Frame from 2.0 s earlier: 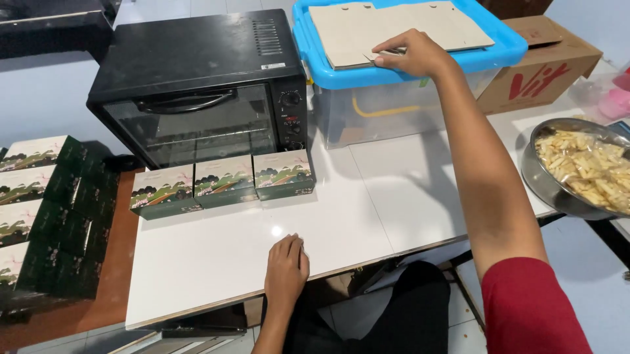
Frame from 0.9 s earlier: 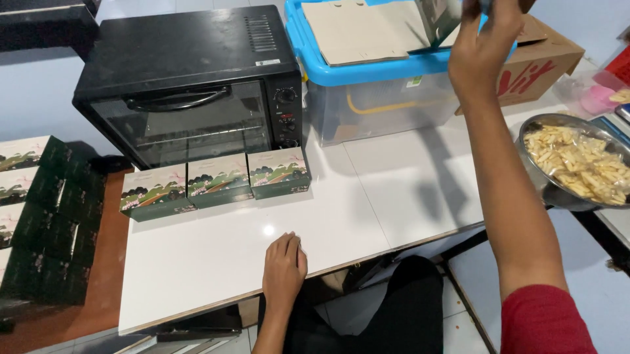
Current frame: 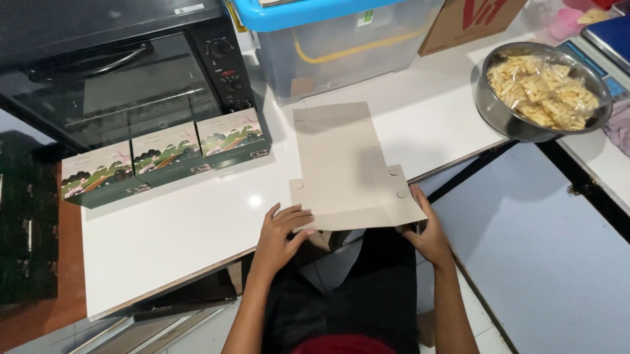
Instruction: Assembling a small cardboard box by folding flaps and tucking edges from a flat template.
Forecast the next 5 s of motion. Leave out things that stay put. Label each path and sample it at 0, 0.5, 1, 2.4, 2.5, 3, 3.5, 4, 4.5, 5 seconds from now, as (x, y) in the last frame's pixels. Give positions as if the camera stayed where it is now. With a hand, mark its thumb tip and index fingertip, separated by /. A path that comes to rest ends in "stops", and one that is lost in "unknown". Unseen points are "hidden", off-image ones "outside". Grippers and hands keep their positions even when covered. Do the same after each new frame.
green printed cardboard box template: (345, 172) (342, 164) (340, 165) (337, 172) (339, 172) (335, 172) (342, 170) (336, 172) (332, 177) (339, 180)
left hand: (315, 230)/(314, 221) (311, 195)/(303, 178) (325, 218)/(314, 188) (314, 199)/(307, 176) (315, 198)/(308, 177) (326, 207)/(313, 181) (307, 202)/(298, 176) (280, 198)/(271, 174) (291, 200)/(269, 178) (318, 160)/(315, 143)
right hand: (398, 224)/(418, 184) (332, 227)/(331, 200) (371, 217)/(366, 186) (326, 214)/(321, 190) (332, 210)/(330, 184) (332, 206)/(334, 173) (360, 208)/(359, 164) (355, 220)/(345, 207) (327, 237)/(330, 196) (367, 233)/(360, 234)

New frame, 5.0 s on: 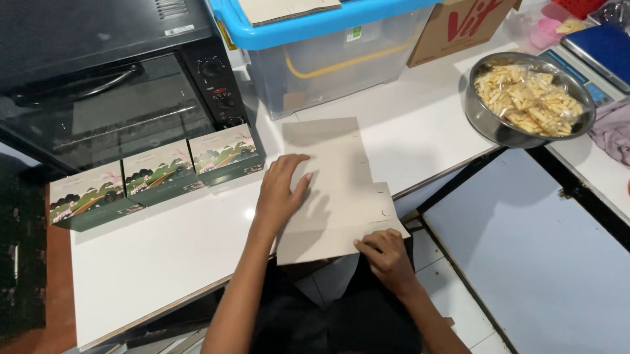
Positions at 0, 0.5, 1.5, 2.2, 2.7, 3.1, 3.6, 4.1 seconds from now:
green printed cardboard box template: (333, 192) (344, 211) (340, 214) (338, 215) (344, 193) (352, 202) stops
left hand: (311, 173)/(307, 156) (324, 153)/(311, 132) (332, 162)/(330, 144) (309, 157)/(306, 145) (316, 145)/(311, 130) (325, 161)/(333, 160) (339, 185)/(331, 156) (340, 193)/(331, 156)
right hand: (364, 244)/(356, 246) (395, 246)/(376, 229) (332, 154)/(339, 140) (337, 154)/(341, 139) (350, 133)/(352, 134) (360, 175)/(357, 174) (337, 172)/(346, 150) (338, 186)/(330, 166)

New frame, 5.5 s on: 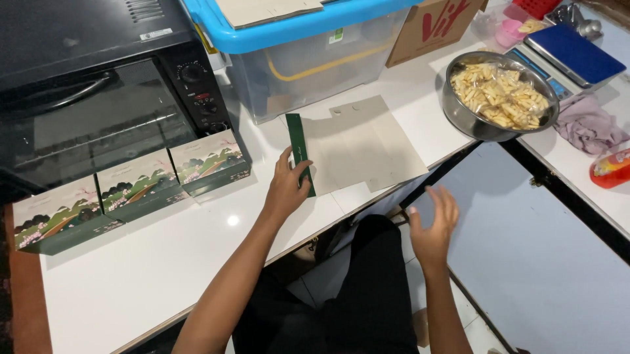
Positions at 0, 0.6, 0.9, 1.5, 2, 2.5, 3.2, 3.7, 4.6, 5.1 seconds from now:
green printed cardboard box template: (356, 148) (367, 149) (367, 151) (367, 153) (367, 153) (365, 154) (366, 150) (367, 150) (363, 174) (360, 171)
left hand: (306, 178)/(311, 165) (313, 199)/(310, 184) (309, 192)/(311, 183) (306, 182)/(322, 171) (306, 180)/(323, 172) (300, 178)/(320, 165) (336, 195)/(333, 173) (339, 197)/(334, 180) (364, 226)/(351, 193) (361, 220)/(357, 196)
right hand: (412, 209)/(423, 191) (329, 198)/(335, 175) (333, 198)/(339, 176) (338, 200)/(341, 186) (334, 196)/(334, 177) (334, 184)/(332, 179) (367, 203)/(338, 180) (365, 197)/(360, 174) (358, 199)/(353, 195) (396, 213)/(379, 194)

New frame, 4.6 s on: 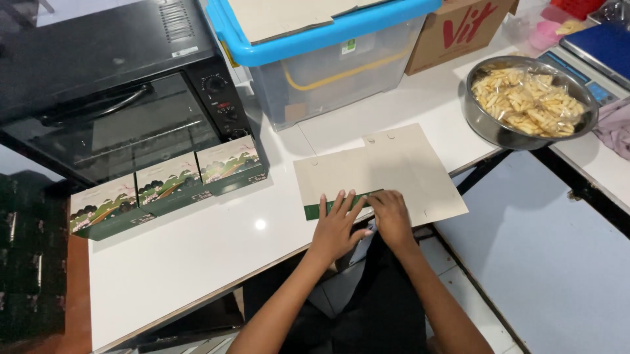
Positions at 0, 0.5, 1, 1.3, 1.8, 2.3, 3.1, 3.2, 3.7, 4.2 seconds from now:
green printed cardboard box template: (374, 180) (372, 177) (371, 176) (372, 175) (366, 177) (364, 175) (366, 170) stops
left hand: (372, 231)/(361, 198) (371, 225)/(367, 201) (379, 231)/(386, 197) (384, 230)/(387, 197) (381, 225)/(388, 194) (386, 220)/(387, 195) (343, 208)/(339, 189) (342, 208)/(339, 189) (324, 174)/(309, 150) (310, 173)/(306, 149)
right hand: (371, 205)/(366, 201) (408, 220)/(391, 200) (394, 199)/(384, 185) (403, 225)/(388, 189) (431, 183)/(433, 164) (395, 176)/(407, 159) (397, 173)/(406, 155) (384, 184)/(404, 156) (368, 182)/(396, 158) (370, 179)/(395, 153)

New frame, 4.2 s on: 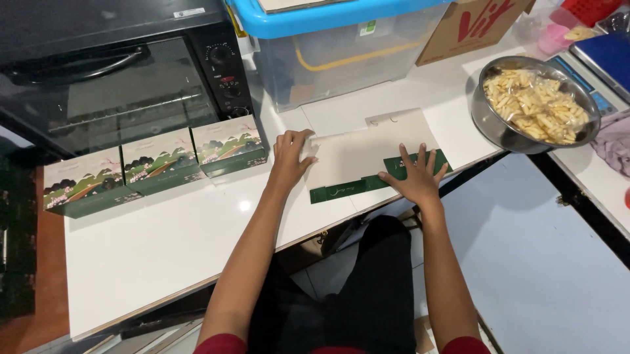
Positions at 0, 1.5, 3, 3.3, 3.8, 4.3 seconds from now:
left hand: (314, 159)/(312, 134) (363, 170)/(348, 149) (358, 174)/(343, 153) (359, 174)/(344, 153) (368, 158)/(350, 139) (362, 140)/(352, 125)
right hand: (377, 171)/(402, 146) (378, 171)/(402, 146) (392, 153)/(412, 139) (388, 162)/(407, 141) (376, 169)/(401, 145) (377, 168)/(401, 144)

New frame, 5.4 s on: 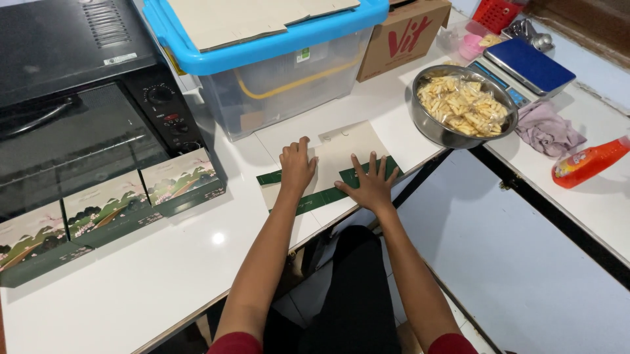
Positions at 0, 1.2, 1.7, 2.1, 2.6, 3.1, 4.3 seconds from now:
green printed cardboard box template: (328, 170) (326, 180) (309, 204) (307, 206) stops
left hand: (314, 159)/(306, 142) (341, 186)/(326, 165) (323, 218)/(305, 190) (329, 212)/(310, 187) (330, 212)/(307, 187) (329, 209)/(306, 179) (343, 206)/(335, 185)
right hand: (333, 182)/(353, 156) (342, 177)/(346, 160) (317, 205)/(320, 180) (323, 195)/(315, 177) (300, 164)/(299, 154) (328, 204)/(316, 191) (336, 192)/(332, 173)

